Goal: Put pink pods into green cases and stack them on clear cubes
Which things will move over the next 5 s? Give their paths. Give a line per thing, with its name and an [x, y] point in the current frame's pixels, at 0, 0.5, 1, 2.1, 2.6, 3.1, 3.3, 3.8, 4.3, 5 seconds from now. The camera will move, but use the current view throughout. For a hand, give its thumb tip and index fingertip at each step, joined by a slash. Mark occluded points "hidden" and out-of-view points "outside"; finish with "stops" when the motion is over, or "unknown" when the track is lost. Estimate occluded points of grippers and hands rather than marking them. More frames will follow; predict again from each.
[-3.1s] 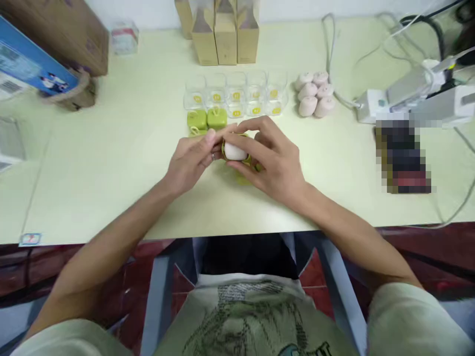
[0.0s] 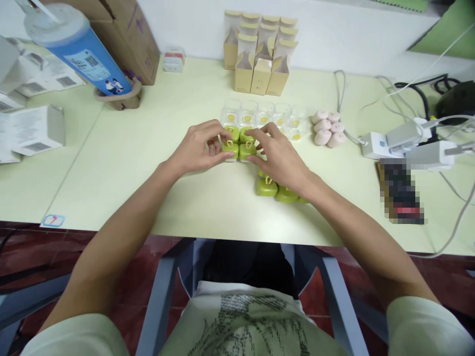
left hand: [241, 162]/[231, 145] [219, 124]/[213, 111] [225, 118]/[224, 111] [222, 113]/[226, 114] [223, 117]/[229, 112] [222, 116]/[229, 114] [223, 118]/[230, 112] [223, 118]/[227, 112] [220, 119]/[223, 110] [266, 188]/[283, 176]
right hand: [248, 157]/[243, 140] [312, 109]/[309, 113] [289, 142]/[296, 107] [266, 133]/[259, 104] [244, 114]/[237, 104] [257, 105]/[250, 94] [272, 109]/[268, 104] [254, 117]/[247, 105] [282, 105]/[281, 109] [318, 144]/[314, 136]

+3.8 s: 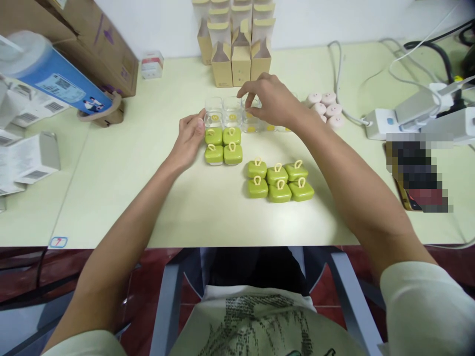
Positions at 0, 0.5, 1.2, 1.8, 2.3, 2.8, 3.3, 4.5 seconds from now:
green case with loop: [257, 169] [257, 169] [257, 169] [249, 175] [246, 159] [249, 168] [252, 171] [252, 171]
pink pod: [316, 124] [316, 124] [315, 129] [309, 120] [269, 160] [266, 167] [266, 173] [263, 171]
left hand: [202, 121]/[211, 112] [198, 122]/[206, 110] [256, 189]/[274, 175] [242, 175]/[265, 174] [258, 181]/[251, 143] [261, 195]/[256, 153] [256, 187]/[264, 146] [239, 156]/[267, 156]
right hand: [236, 114]/[230, 101] [261, 97]/[265, 99] [313, 132]/[309, 123] [299, 137]/[308, 107] [266, 180]/[268, 149] [268, 176]/[259, 159] [261, 193]/[250, 164] [252, 185]/[244, 166]

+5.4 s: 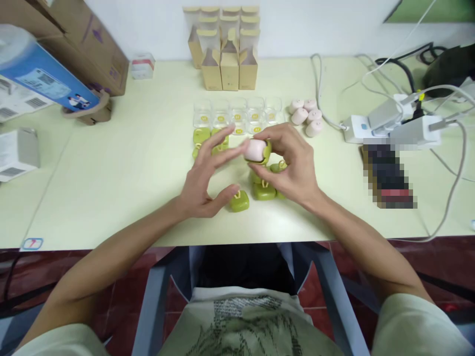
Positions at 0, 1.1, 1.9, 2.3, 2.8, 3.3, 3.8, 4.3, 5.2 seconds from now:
green case with loop: [265, 152] [238, 137] stops
green case with loop: [238, 202] [238, 202] [238, 202] [238, 201] [227, 182] [228, 168] [231, 171] [229, 170] [234, 164]
pink pod: [296, 105] [296, 105] [296, 105] [297, 105] [330, 35] [270, 133] [248, 168] [242, 167] [248, 167]
left hand: [242, 193]/[247, 155] [199, 133]/[192, 126] [177, 124]/[179, 134] [245, 221]/[245, 200] [231, 181]/[229, 176] [240, 187]/[234, 149] [247, 195]/[242, 151] [244, 195]/[238, 146] [241, 173]/[246, 156]
right hand: [250, 162]/[254, 137] [246, 142]/[232, 132] [269, 91]/[275, 90] [290, 109]/[292, 102] [319, 26]/[322, 28] [269, 137]/[262, 117] [251, 184]/[244, 159] [242, 180]/[241, 158] [237, 187]/[231, 156]

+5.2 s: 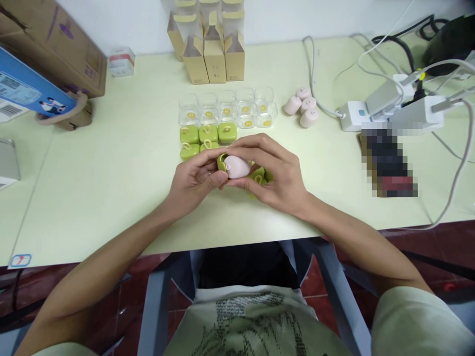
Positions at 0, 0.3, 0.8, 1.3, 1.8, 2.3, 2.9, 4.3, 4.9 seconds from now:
green case with loop: [223, 163] [222, 164] [229, 166] [223, 161] [225, 168] [221, 170] [241, 163] [234, 165] [235, 165]
pink pod: [237, 166] [236, 166] [265, 141] [250, 146] [239, 160] [234, 164] [232, 169] [226, 177] [228, 178]
left hand: [231, 174]/[236, 154] [230, 178]/[237, 155] [233, 181]/[227, 154] [235, 189]/[223, 143] [240, 196]/[227, 153] [234, 194]/[222, 154] [240, 199]/[230, 154] [239, 191]/[232, 167] [244, 191]/[236, 169]
right hand: [227, 189]/[218, 156] [227, 188]/[218, 156] [249, 165]/[252, 128] [243, 166]/[240, 129] [240, 173]/[228, 148] [238, 173]/[222, 154] [227, 189]/[227, 156] [235, 180]/[234, 169] [235, 171]/[222, 166]

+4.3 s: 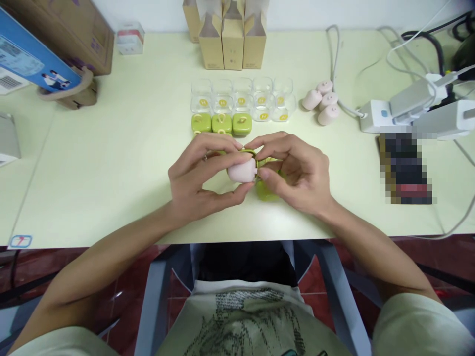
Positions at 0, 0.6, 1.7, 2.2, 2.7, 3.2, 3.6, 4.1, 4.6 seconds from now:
green case with loop: [250, 157] [253, 157] [259, 151] [252, 155] [251, 164] [278, 123] [287, 118] [264, 135] [245, 143]
pink pod: [242, 169] [246, 171] [244, 150] [238, 157] [237, 169] [266, 129] [273, 122] hidden hidden
left hand: [256, 186]/[253, 158] [259, 185]/[257, 162] [246, 183]/[246, 137] [246, 174]/[246, 141] [240, 185]/[242, 134] [231, 150]/[233, 149] [238, 138]/[237, 146] [250, 115]/[239, 118] [223, 104]/[218, 107]
right hand: [253, 173]/[252, 161] [255, 163]/[241, 157] [246, 172]/[255, 135] [245, 183]/[242, 139] [247, 185]/[232, 143] [270, 139]/[272, 101] [275, 132]/[285, 99] [265, 149]/[252, 130] [246, 155]/[240, 129]

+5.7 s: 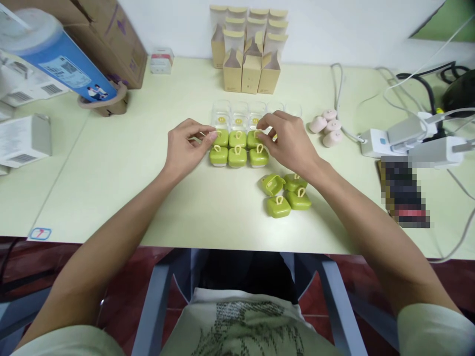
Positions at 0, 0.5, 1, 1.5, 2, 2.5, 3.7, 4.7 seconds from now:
left hand: [217, 132]/[215, 132] [228, 169]/[218, 143] [234, 166]/[220, 150] [234, 165]/[220, 150] [232, 166]/[220, 149] [234, 166]/[220, 149] [218, 116]/[216, 111] [226, 114]/[224, 83]
right hand: [253, 133]/[253, 133] [253, 166]/[263, 153] [260, 164]/[263, 158] [259, 166]/[264, 156] [257, 168]/[260, 157] [258, 143]/[262, 142] [254, 107]/[263, 104] [299, 84]/[287, 73]

